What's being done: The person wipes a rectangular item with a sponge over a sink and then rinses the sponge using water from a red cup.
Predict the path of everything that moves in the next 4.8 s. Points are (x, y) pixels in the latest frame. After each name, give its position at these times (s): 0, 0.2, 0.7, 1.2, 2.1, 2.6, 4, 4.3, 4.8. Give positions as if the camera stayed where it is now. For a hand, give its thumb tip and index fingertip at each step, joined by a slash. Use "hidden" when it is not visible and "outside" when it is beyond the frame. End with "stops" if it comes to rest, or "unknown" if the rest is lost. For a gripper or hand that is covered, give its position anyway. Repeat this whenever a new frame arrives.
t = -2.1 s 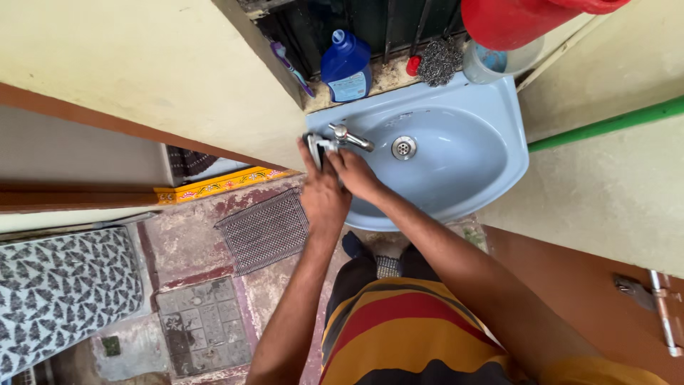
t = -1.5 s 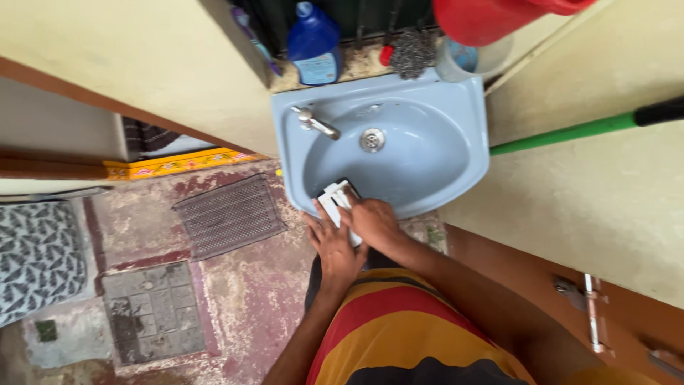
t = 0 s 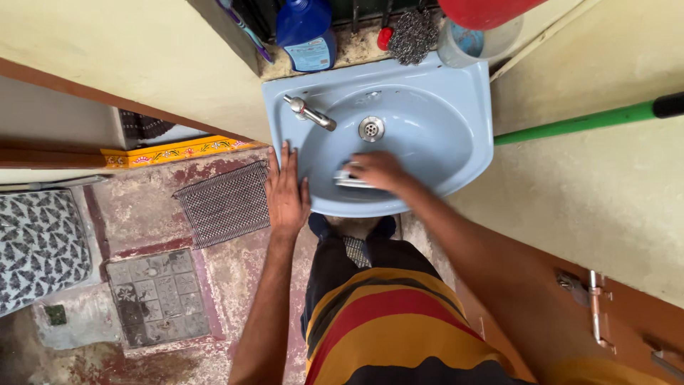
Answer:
black scrub pad with white handle: (356, 176) (347, 183) (335, 164) (370, 138) (392, 154) (359, 146) (351, 201) (453, 175) (412, 179)
left hand: (303, 177)/(292, 149) (294, 175)/(298, 152) (290, 181)/(298, 155) (287, 179)/(296, 155) (289, 178)/(298, 155) (289, 178)/(295, 153) (290, 182)/(297, 158) (292, 184)/(296, 163) (323, 199)/(314, 182)
right hand: (346, 170)/(347, 165) (336, 177)/(345, 176) (326, 157)/(335, 153) (359, 135)/(370, 127) (380, 149)/(389, 139) (349, 148)/(355, 137) (339, 217)/(343, 203) (438, 180)/(443, 167) (400, 190)/(408, 177)

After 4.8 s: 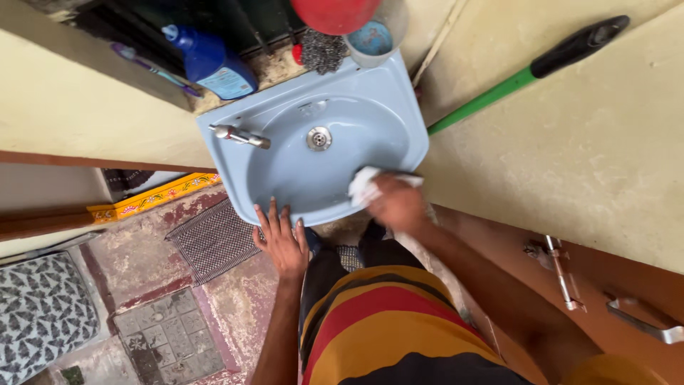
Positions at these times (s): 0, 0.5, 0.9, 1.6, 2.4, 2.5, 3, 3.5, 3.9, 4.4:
black scrub pad with white handle: (376, 186) (395, 198) (363, 203) (286, 206) (365, 179) (383, 174) (425, 173) (423, 156) (406, 94) (389, 109)
left hand: (297, 220)/(287, 206) (320, 222)/(322, 205) (281, 216)/(287, 204) (263, 200)/(270, 186) (298, 212)/(302, 189) (311, 216)/(313, 193) (385, 198)/(383, 174) (389, 186)/(385, 166) (388, 192)/(381, 172) (387, 195)/(380, 176)
right hand: (367, 199)/(372, 184) (412, 196)/(408, 193) (391, 199)/(375, 202) (316, 208)/(313, 199) (392, 168)/(380, 162) (409, 159)/(394, 159) (433, 144)/(427, 155) (418, 129)/(429, 133) (379, 89)/(397, 82) (374, 91)/(392, 89)

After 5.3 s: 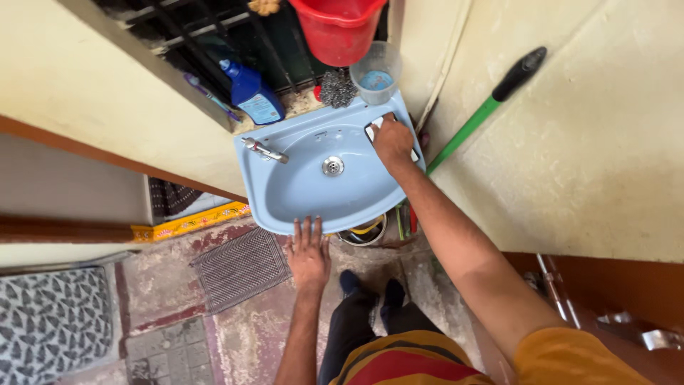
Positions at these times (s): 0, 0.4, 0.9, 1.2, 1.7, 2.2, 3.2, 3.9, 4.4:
black scrub pad with white handle: (385, 135) (396, 209) (268, 217) (253, 191) (244, 173) (256, 157) (250, 203) (272, 223) (356, 214)
left hand: (327, 238)/(317, 217) (296, 225)/(275, 204) (254, 228)/(249, 211) (252, 207)/(237, 195) (253, 181)/(235, 169) (250, 154)/(252, 150) (255, 200)/(253, 198) (289, 227)/(258, 220) (369, 227)/(354, 210)
right hand: (372, 126)/(387, 122) (379, 197)/(393, 189) (253, 223)/(268, 212) (246, 188)/(250, 187) (250, 190)/(251, 177) (263, 212)/(263, 196) (278, 221)/(279, 210) (345, 224)/(347, 212) (366, 224)/(366, 212)

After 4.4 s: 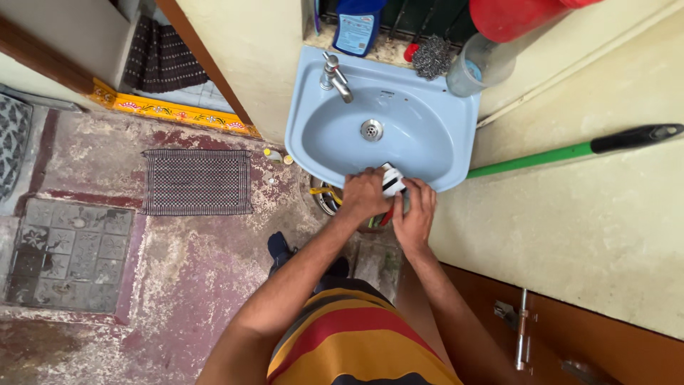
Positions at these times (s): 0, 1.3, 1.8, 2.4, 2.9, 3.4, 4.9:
black scrub pad with white handle: (389, 182) (349, 148) (380, 155) (393, 167) (369, 144) (363, 133) (380, 167)
left hand: (393, 198)/(382, 177) (318, 167)/(303, 127) (321, 174)/(305, 126) (319, 171)/(302, 129) (315, 172)/(313, 139) (311, 168)/(308, 152) (333, 172)/(327, 164)
right hand: (400, 193)/(403, 183) (350, 145)/(362, 134) (374, 158)/(389, 136) (373, 175)/(391, 152) (360, 158)/(375, 137) (348, 142)/(371, 127) (376, 166)/(376, 159)

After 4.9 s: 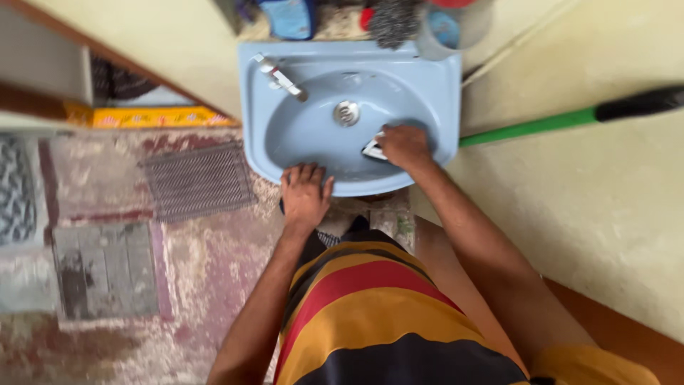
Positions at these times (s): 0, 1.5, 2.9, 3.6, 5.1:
black scrub pad with white handle: (383, 148) (316, 164) (254, 102) (263, 115) (356, 170)
left hand: (330, 178)/(322, 168) (305, 177)/(290, 155) (256, 133)/(237, 100) (267, 149)/(242, 110) (310, 197)/(301, 182)
right hand: (378, 148)/(378, 138) (315, 151)/(319, 142) (269, 94)/(269, 84) (280, 100)/(271, 101) (347, 154)/(353, 155)

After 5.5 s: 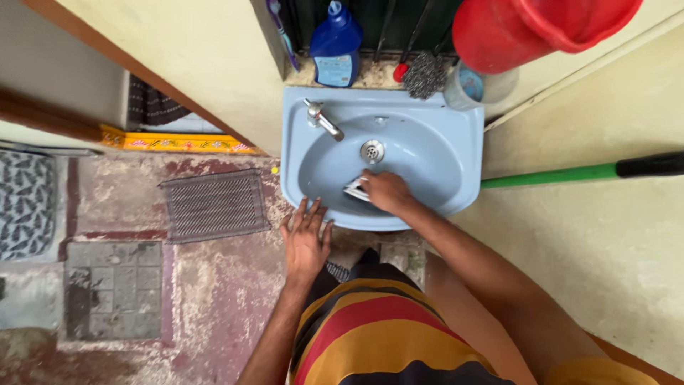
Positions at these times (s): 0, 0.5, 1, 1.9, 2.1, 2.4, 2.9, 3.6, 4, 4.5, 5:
black scrub pad with white handle: (364, 190) (349, 196) (402, 175) (408, 158) (408, 158) (408, 158) (408, 167) (392, 174) (387, 169) (377, 169) (374, 163)
red plastic mug: (534, 26) (534, 26) (534, 26) (534, 26) (534, 26) (534, 26) (546, 19) outside (610, 42) (451, 207) (438, 184)
left hand: (329, 224)/(324, 210) (331, 214)/(327, 204) (327, 134)/(318, 107) (339, 134)/(340, 120) (365, 156)/(368, 143) (402, 184)/(402, 160) (404, 180)/(404, 164) (386, 181)/(383, 167) (379, 175)/(374, 161) (370, 170)/(372, 166) (377, 168)/(375, 161)
right hand: (363, 181)/(366, 175) (347, 188)/(350, 182) (394, 172)/(401, 163) (477, 123)/(509, 112) (541, 79)/(610, 68) (529, 47)/(612, 5) (535, 36)/(568, 53) (575, 12)/(610, 33) (575, 100)/(624, 111) (453, 243)/(476, 232) (432, 219)/(454, 202)

